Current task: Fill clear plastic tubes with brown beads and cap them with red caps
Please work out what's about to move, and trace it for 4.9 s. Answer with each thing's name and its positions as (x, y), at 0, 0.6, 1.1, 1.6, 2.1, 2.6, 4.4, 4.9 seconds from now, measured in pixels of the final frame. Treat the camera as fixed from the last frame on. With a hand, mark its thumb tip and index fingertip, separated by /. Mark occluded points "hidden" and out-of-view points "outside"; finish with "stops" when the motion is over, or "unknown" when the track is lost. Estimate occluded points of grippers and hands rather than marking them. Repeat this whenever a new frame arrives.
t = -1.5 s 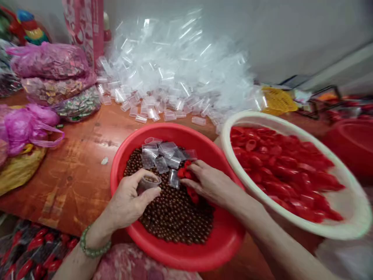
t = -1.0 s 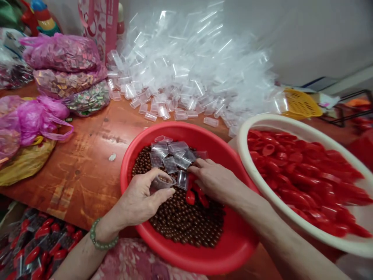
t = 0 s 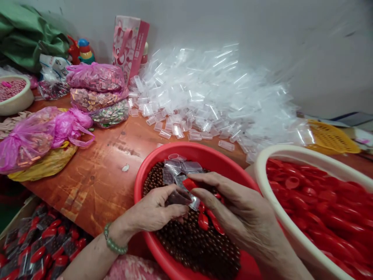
clear plastic tube: (178, 198) (173, 195) (170, 190) (169, 190) (168, 191) (165, 192) hidden hidden
red plastic cap: (190, 185) (178, 188) (174, 183) (175, 183) (172, 184) (168, 185) hidden hidden
left hand: (191, 211)/(192, 205) (191, 202)/(186, 206) (177, 182)/(179, 192) (183, 190)/(186, 195) (183, 192)/(190, 199) (180, 191)/(190, 196) (51, 216)/(51, 208) (156, 217)/(167, 211)
right hand: (194, 190)/(186, 180) (183, 197)/(174, 189) (187, 193)/(184, 177) (164, 212)/(167, 168) (168, 199)/(167, 169) (165, 202)/(163, 174) (181, 189)/(178, 183) (171, 209)/(163, 213)

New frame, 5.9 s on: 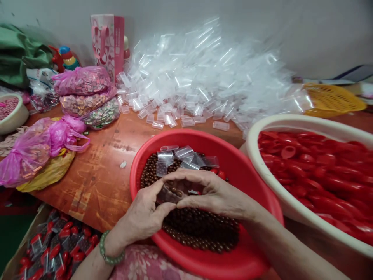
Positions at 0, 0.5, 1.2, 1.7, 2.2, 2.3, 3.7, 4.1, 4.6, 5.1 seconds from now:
clear plastic tube: (172, 192) (166, 189) (173, 193) (172, 192) (169, 192) (167, 191) (168, 191) (169, 197) (163, 196) (159, 187)
red plastic cap: hidden hidden hidden hidden (208, 189) (213, 193) (198, 192) (173, 190) (169, 188) (162, 178)
left hand: (175, 204)/(180, 180) (172, 198)/(174, 192) (178, 200)/(182, 193) (179, 198)/(182, 194) (176, 197)/(179, 194) (175, 197)/(178, 194) (183, 199)/(186, 194) (187, 211)/(196, 208) (184, 201)/(178, 211) (169, 184)/(175, 204)
right hand: (176, 202)/(164, 186) (173, 193)/(186, 196) (217, 204)/(216, 208) (210, 201)/(204, 202) (218, 198)/(214, 198) (219, 199)/(217, 199) (196, 196)/(204, 192) (174, 193)/(179, 191) (173, 198)/(169, 186) (159, 197)/(160, 171)

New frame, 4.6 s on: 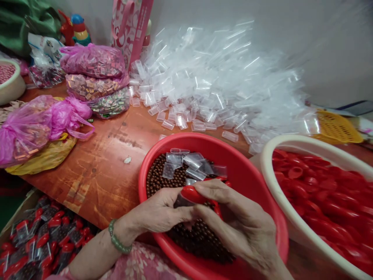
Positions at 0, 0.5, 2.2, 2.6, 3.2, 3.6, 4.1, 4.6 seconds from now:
clear plastic tube: (184, 202) (179, 191) (94, 224) hidden hidden hidden hidden hidden
red plastic cap: (192, 194) (183, 182) (90, 216) hidden hidden hidden hidden hidden
clear plastic tube: hidden hidden hidden (192, 180) (183, 188) (179, 193) (172, 201) (192, 206)
left hand: (217, 214)/(199, 221) (200, 192)/(194, 212) (75, 205)/(93, 209) (42, 228)/(36, 235) (164, 202)/(176, 195) (164, 200)/(175, 194) (170, 210)/(173, 184) (201, 217)/(203, 207)
right hand: (194, 206)/(194, 193) (174, 201)/(182, 174) (192, 207)/(184, 191) (189, 185)/(193, 182) (196, 192)/(186, 188) (178, 205)/(167, 203) (174, 213)/(164, 199) (202, 218)/(198, 213)

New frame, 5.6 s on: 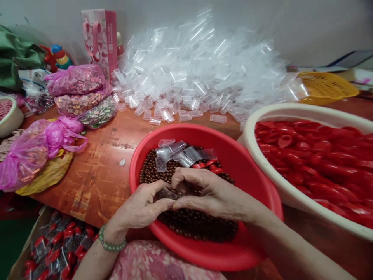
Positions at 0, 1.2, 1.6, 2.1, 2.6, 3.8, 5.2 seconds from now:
clear plastic tube: (167, 194) (181, 195) (184, 190) (175, 191) (179, 204) (175, 200) (176, 197)
left hand: (176, 203)/(176, 203) (189, 199)/(192, 196) (190, 197)/(192, 193) (191, 204)/(185, 197) (196, 218)/(189, 212) (189, 211)/(186, 206) (190, 209)/(188, 203)
right hand: (171, 202)/(179, 196) (226, 191)/(224, 193) (227, 198)/(210, 192) (213, 190)/(209, 196) (197, 194)/(189, 193) (203, 201)/(181, 201) unknown

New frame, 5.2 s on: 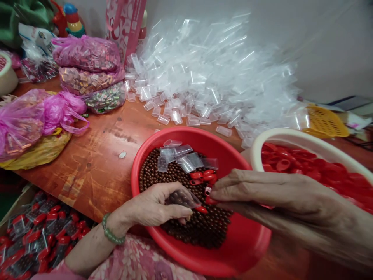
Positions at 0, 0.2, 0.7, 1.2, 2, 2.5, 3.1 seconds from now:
clear plastic tube: (182, 199) (179, 193) (181, 181) (173, 173) (184, 191) (180, 189) (180, 190)
red plastic cap: hidden (203, 181) (207, 172) (196, 177) (202, 178) (191, 180) (183, 182)
left hand: (198, 214)/(194, 207) (197, 205)/(190, 198) (209, 193)/(192, 185) (194, 179)/(184, 173) (207, 202)/(206, 194) (194, 203)/(197, 198) (188, 205)/(194, 199)

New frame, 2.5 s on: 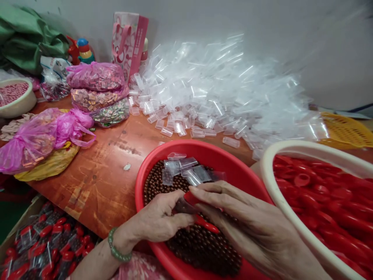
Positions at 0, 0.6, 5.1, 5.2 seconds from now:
right hand: (204, 206)/(188, 198) (195, 204)/(183, 199) (210, 204)/(205, 203) (205, 211)/(202, 209)

